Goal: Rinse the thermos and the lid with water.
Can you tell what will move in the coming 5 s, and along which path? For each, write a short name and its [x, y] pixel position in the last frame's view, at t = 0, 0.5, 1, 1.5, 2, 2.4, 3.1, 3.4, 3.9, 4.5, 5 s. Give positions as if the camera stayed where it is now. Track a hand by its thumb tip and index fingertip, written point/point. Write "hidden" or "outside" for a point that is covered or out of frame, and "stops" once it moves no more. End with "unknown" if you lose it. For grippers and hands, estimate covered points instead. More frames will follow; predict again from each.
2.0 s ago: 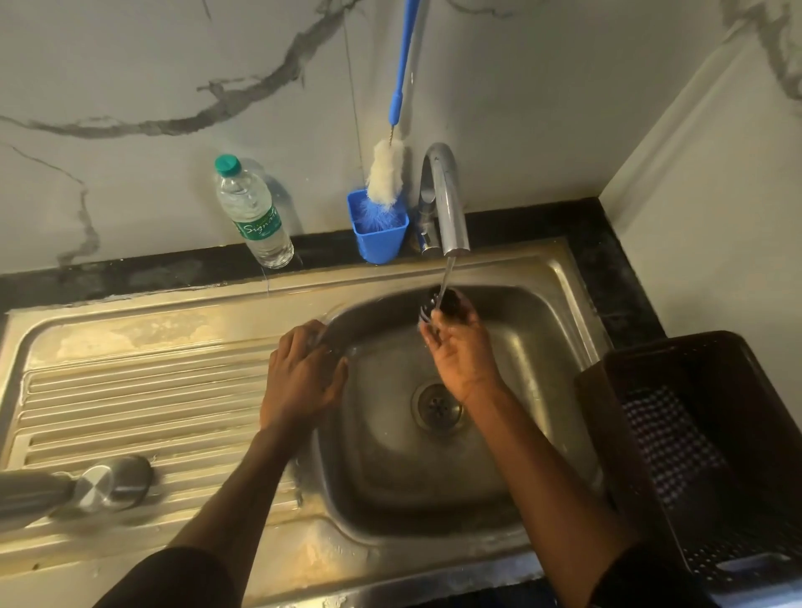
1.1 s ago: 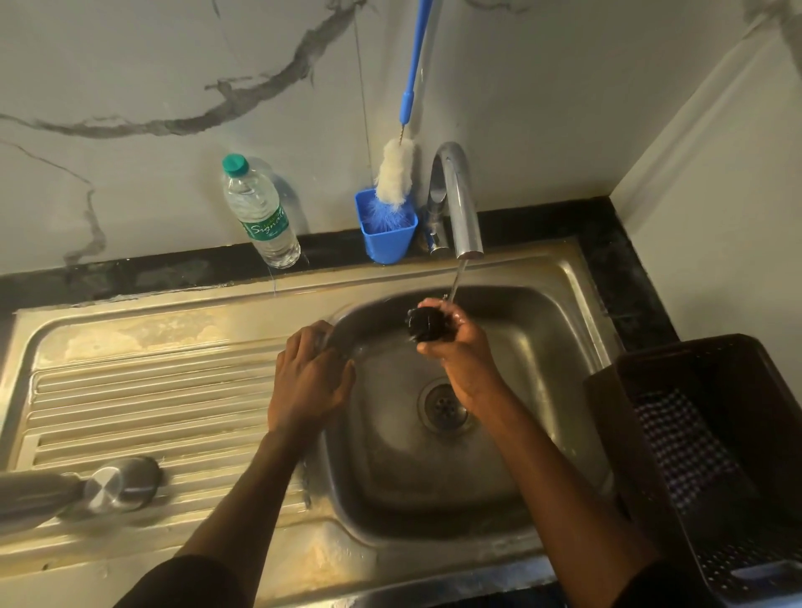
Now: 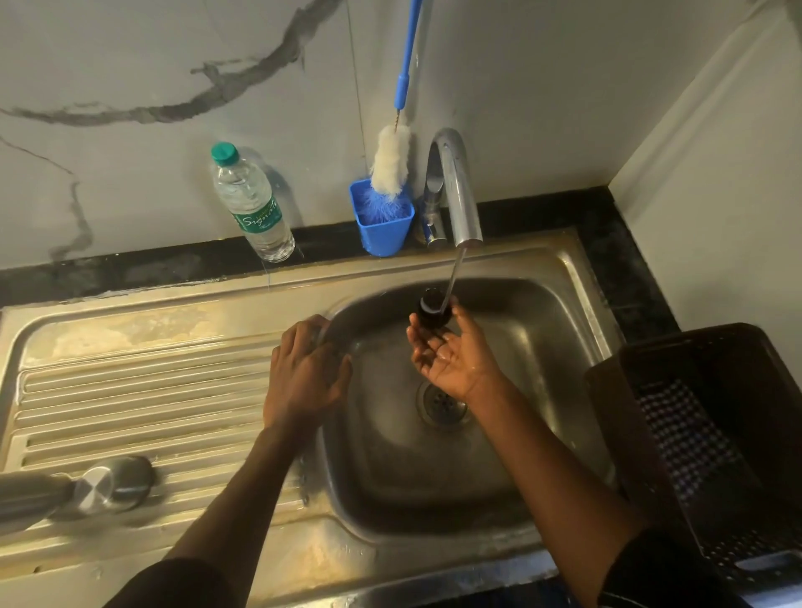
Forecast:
black thermos stopper lid: [434, 310] [436, 324] [438, 311] [424, 321] [467, 303] [461, 377] [434, 395] [378, 422] [246, 463] [177, 471] [178, 471]
left hand: [347, 363]/[341, 346] [347, 363]/[341, 343] [349, 360]/[344, 342] [376, 257]/[396, 254] [415, 218]/[434, 217] [351, 408]/[341, 385] [318, 464]/[314, 441] [278, 511]/[271, 466] [142, 583]/[154, 547] [90, 605]/[103, 575] [144, 520]/[140, 469]
right hand: [446, 304]/[417, 318] [443, 314]/[424, 320] [439, 314]/[438, 295] [420, 340]/[424, 297] [454, 321]/[477, 272] [443, 394]/[462, 355] [410, 434]/[435, 400] [354, 454]/[379, 415] [198, 511]/[217, 454] [148, 518]/[166, 434] [226, 501]/[232, 425]

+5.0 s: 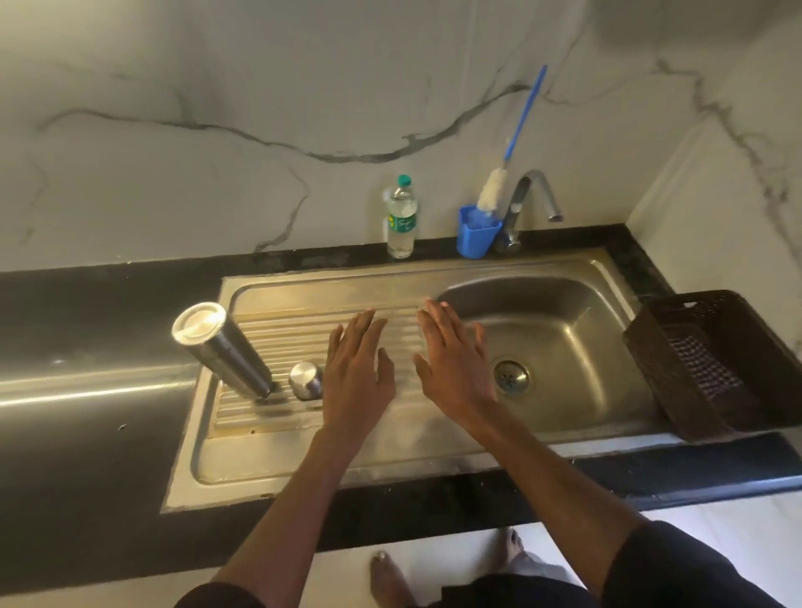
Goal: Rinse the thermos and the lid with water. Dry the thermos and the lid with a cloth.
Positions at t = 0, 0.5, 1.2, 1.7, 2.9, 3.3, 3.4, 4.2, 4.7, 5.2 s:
stainless steel thermos: [224, 352] [224, 352] [224, 352] [224, 352] [224, 352] [224, 352] [224, 352] [238, 322] [330, 225] [404, 204]
purple checkered cloth: [702, 364] [702, 364] [683, 364] [733, 331] [516, 299] [399, 332] [381, 333] [343, 310] [449, 294] [498, 288]
left hand: [378, 353]/[380, 322] [597, 307]/[606, 281] [685, 341]/[675, 328] [688, 315]/[678, 312] [424, 309]/[438, 318] [285, 382]/[305, 387] [252, 395]/[268, 400] [263, 325]/[218, 315] [374, 234]/[330, 216] [444, 212]/[404, 191]
right hand: [416, 354]/[425, 308] [650, 318]/[658, 290] [681, 373]/[710, 331] [721, 322]/[727, 305] [522, 293]/[499, 291] [399, 318]/[391, 321] [380, 320]/[377, 322] [344, 304]/[344, 297] [453, 287]/[453, 284] [497, 283]/[502, 277]

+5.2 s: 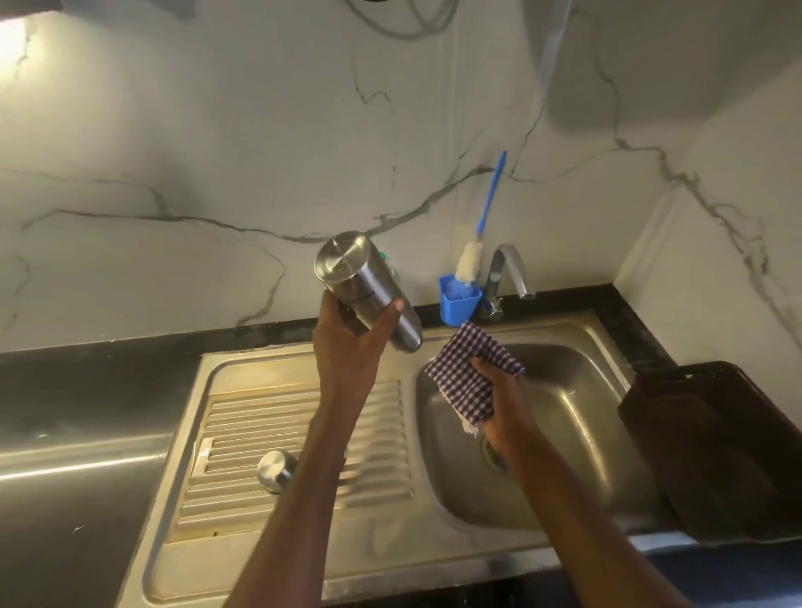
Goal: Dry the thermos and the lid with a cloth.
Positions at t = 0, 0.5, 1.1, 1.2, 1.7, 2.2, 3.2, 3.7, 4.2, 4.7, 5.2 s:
stainless steel thermos: [368, 291] [370, 297] [382, 283] [380, 295] [384, 318] [384, 342] [395, 341] [372, 325] [371, 323] [402, 334] [414, 346]
purple checkered cloth: [472, 371] [471, 370] [472, 373] [474, 380] [408, 353] [380, 295] [386, 300] [377, 362] [381, 356] [402, 271] [407, 264]
left hand: [400, 307]/[361, 285] [398, 300]/[365, 283] [410, 296]/[378, 279] [402, 294]/[374, 282] [349, 300]/[398, 313] [358, 311]/[389, 305] [373, 304]/[404, 302] [346, 303]/[383, 310] [343, 298]/[387, 306] [373, 287]/[412, 289] [393, 311]/[421, 308]
right hand: [470, 367]/[478, 357] [468, 363]/[476, 352] [471, 369]/[476, 358] [473, 370]/[477, 360] [396, 368]/[400, 325] [346, 318]/[366, 269] [364, 308]/[371, 264] [355, 374]/[350, 325] [364, 375]/[362, 315] [383, 286]/[395, 244] [391, 269]/[404, 237]

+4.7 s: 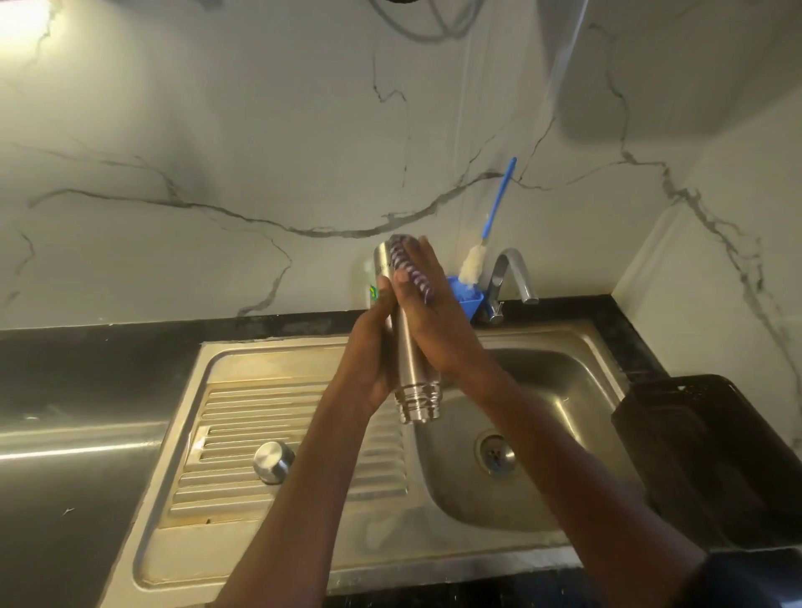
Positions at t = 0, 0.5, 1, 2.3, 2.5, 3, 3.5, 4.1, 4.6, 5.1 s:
stainless steel thermos: [407, 330] [418, 343] [393, 328] [415, 331] [406, 330] [410, 336] [373, 322] [376, 326] [372, 343] [398, 342]
purple checkered cloth: [412, 267] [417, 260] [392, 315] [413, 252] [411, 259] [415, 269] [385, 337] [389, 374] [381, 301] [415, 246]
left hand: [382, 282]/[419, 286] [400, 307]/[427, 305] [371, 298]/[414, 300] [388, 294]/[416, 293] [378, 281]/[415, 285] [381, 284]/[422, 285] [356, 280]/[399, 293] [341, 288]/[384, 300] [339, 276]/[386, 283] [357, 271]/[403, 280]
right hand: [393, 280]/[406, 241] [402, 265]/[415, 234] [381, 306]/[393, 263] [400, 259]/[414, 224] [394, 266]/[406, 230] [401, 274]/[411, 232] [373, 351]/[370, 300] [366, 402]/[360, 346] [366, 324]/[376, 268] [397, 251]/[407, 228]

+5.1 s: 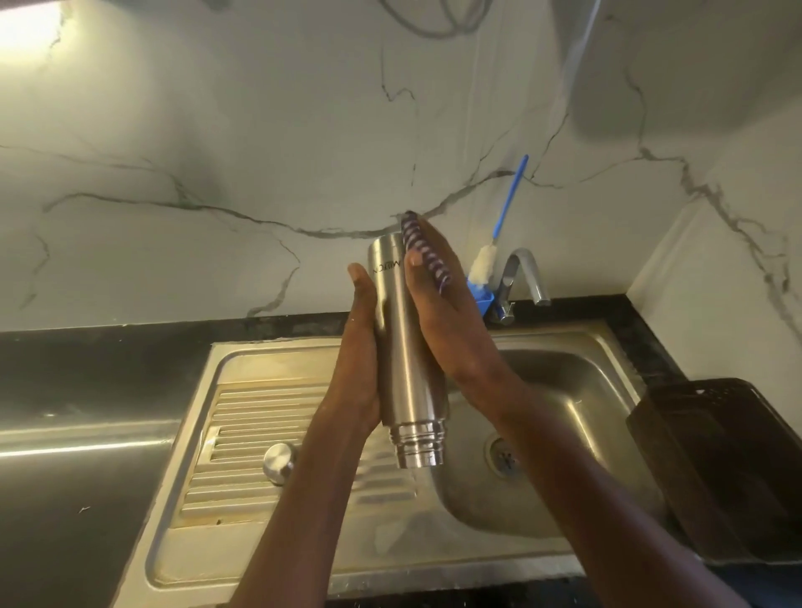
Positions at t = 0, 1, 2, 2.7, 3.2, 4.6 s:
stainless steel thermos: [407, 347] [401, 308] [417, 333] [414, 324] [447, 345] [436, 362]
purple checkered cloth: [425, 249] [407, 315] [447, 256] [448, 270] [464, 230] [448, 264]
left hand: [366, 275]/[413, 283] [375, 281]/[400, 290] [382, 271]/[421, 275] [394, 263]/[419, 271] [419, 301]/[448, 305] [416, 305]/[451, 311]
right hand: [406, 255]/[417, 230] [379, 343]/[411, 262] [428, 249]/[421, 245] [428, 273]/[422, 259] [460, 235]/[460, 211] [428, 279]/[447, 239]

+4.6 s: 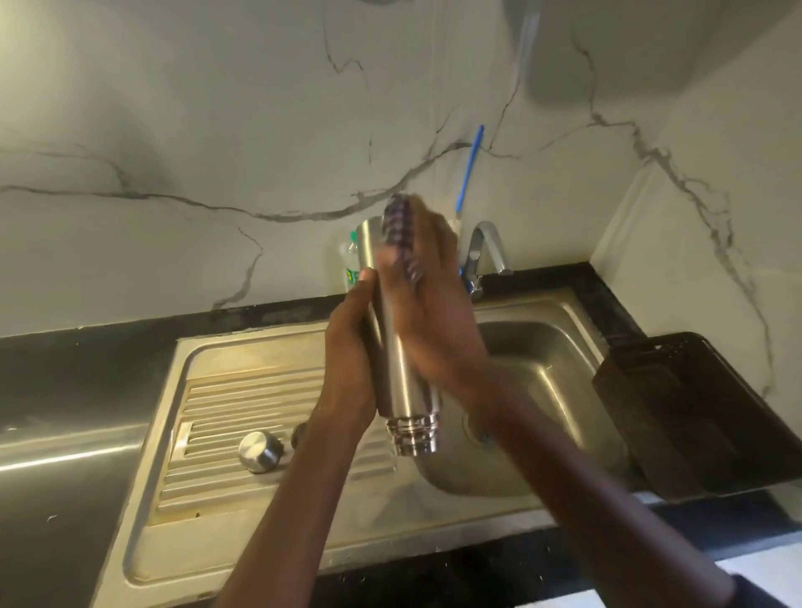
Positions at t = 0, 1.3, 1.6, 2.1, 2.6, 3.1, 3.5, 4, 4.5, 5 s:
stainless steel thermos: [396, 335] [331, 274] [327, 277] [327, 276] [331, 261] [376, 260] [366, 265] [357, 280] [348, 281] [361, 283]
purple checkered cloth: [400, 234] [384, 353] [421, 363] [417, 352] [424, 311] [474, 305] [442, 375] [446, 372] [440, 313] [451, 309]
left hand: [372, 279]/[408, 283] [330, 243]/[327, 272] [319, 241]/[318, 265] [321, 239]/[319, 260] [339, 221]/[347, 239] [375, 236]/[371, 239] [340, 229]/[374, 241] [331, 242]/[364, 248] [331, 235]/[348, 249] [350, 248]/[351, 255]
right hand: [378, 250]/[399, 210] [360, 381]/[377, 310] [432, 280]/[401, 306] [415, 294]/[393, 307] [411, 312]/[415, 282] [462, 293]/[446, 284] [448, 296]/[421, 311] [435, 303]/[414, 323] [437, 296]/[426, 295] [448, 291]/[442, 299]

